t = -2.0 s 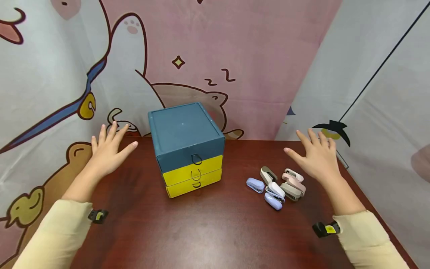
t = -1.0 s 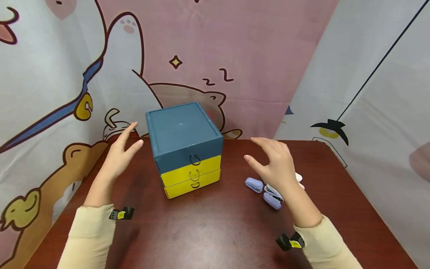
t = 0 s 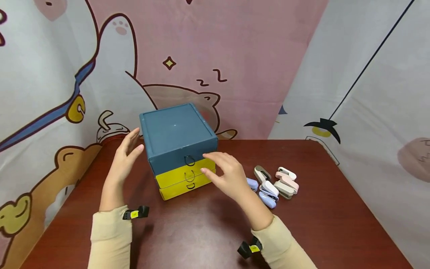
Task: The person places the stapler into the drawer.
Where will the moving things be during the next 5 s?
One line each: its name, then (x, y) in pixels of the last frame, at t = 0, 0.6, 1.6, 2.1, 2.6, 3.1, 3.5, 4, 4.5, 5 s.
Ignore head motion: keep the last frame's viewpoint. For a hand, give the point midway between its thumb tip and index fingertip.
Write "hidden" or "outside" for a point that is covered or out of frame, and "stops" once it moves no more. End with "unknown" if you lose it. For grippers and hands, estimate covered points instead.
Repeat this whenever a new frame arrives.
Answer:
teal drawer: (184, 156) (184, 156) (186, 160) (189, 167) (193, 176) stops
right hand: (207, 163) (197, 166) (198, 173) (203, 183) (208, 195) (209, 195) (227, 186) (249, 174) (252, 176) (254, 179)

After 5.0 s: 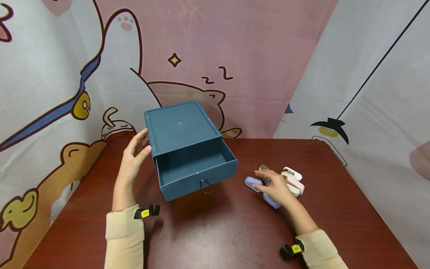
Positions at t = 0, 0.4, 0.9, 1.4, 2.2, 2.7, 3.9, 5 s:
lavender mini stapler: (253, 184) (254, 183) (254, 183) (254, 178) (252, 153) (233, 144) (215, 165) (215, 165)
right hand: (259, 179) (259, 182) (259, 182) (259, 177) (259, 152) (240, 144) (228, 147) (263, 159)

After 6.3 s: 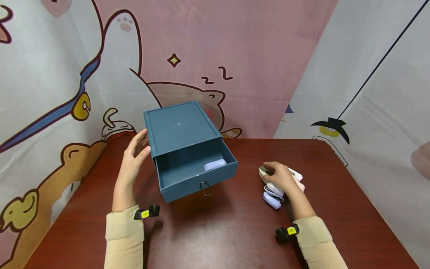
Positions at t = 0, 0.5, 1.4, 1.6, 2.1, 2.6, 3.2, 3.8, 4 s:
olive and white mini stapler: (266, 173) (266, 171) (262, 154) (259, 150) (241, 145) (215, 148) (201, 158) (192, 166) (192, 166)
right hand: (270, 170) (269, 169) (265, 152) (262, 149) (243, 143) (215, 147) (201, 158) (208, 155) (218, 153)

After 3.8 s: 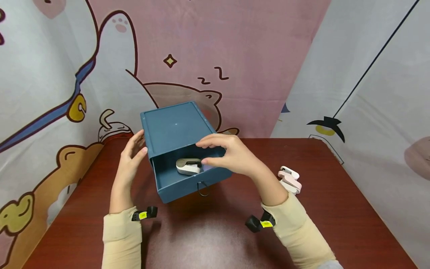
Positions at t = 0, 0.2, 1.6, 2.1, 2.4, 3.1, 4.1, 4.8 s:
white mini stapler: (271, 188) (271, 188) (271, 188) (271, 188) (271, 186) (271, 186) (267, 174) (244, 156)
right hand: (204, 155) (215, 153) (268, 173) (273, 180) (274, 183) (274, 184) (271, 170) (248, 150)

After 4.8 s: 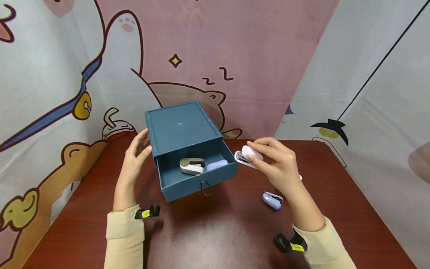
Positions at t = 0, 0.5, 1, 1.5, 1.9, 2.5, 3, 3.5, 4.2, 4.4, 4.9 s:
teal drawer: (198, 179) (198, 179) (198, 179) (198, 179) (198, 179) (198, 179) (198, 179) (198, 179) (191, 162) (189, 157) (189, 155)
olive and white mini stapler: (192, 166) (192, 166) (192, 166) (192, 166) (192, 166) (192, 166) (192, 166) (192, 165) (185, 152) hidden hidden
white mini stapler: (249, 156) (216, 154) (191, 160) (182, 167) (181, 177) (181, 177) (181, 177) (180, 177) (172, 156) hidden hidden
right hand: (253, 151) (219, 151) (192, 157) (182, 165) (183, 166) (206, 172) (216, 194) (213, 197) (202, 175) (200, 169) (201, 166)

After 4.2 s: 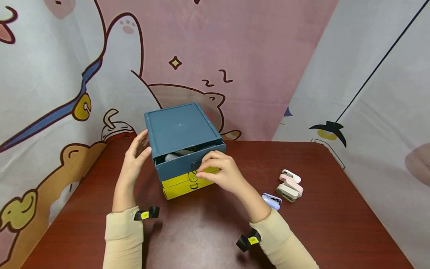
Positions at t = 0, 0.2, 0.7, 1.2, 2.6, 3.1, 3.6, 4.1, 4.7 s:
yellow drawer: (187, 178) (187, 178) (187, 178) (187, 178) (201, 195) stops
right hand: (202, 175) (199, 170) (201, 167) (201, 178) (211, 215) (217, 215) (253, 198) (271, 197) (274, 202)

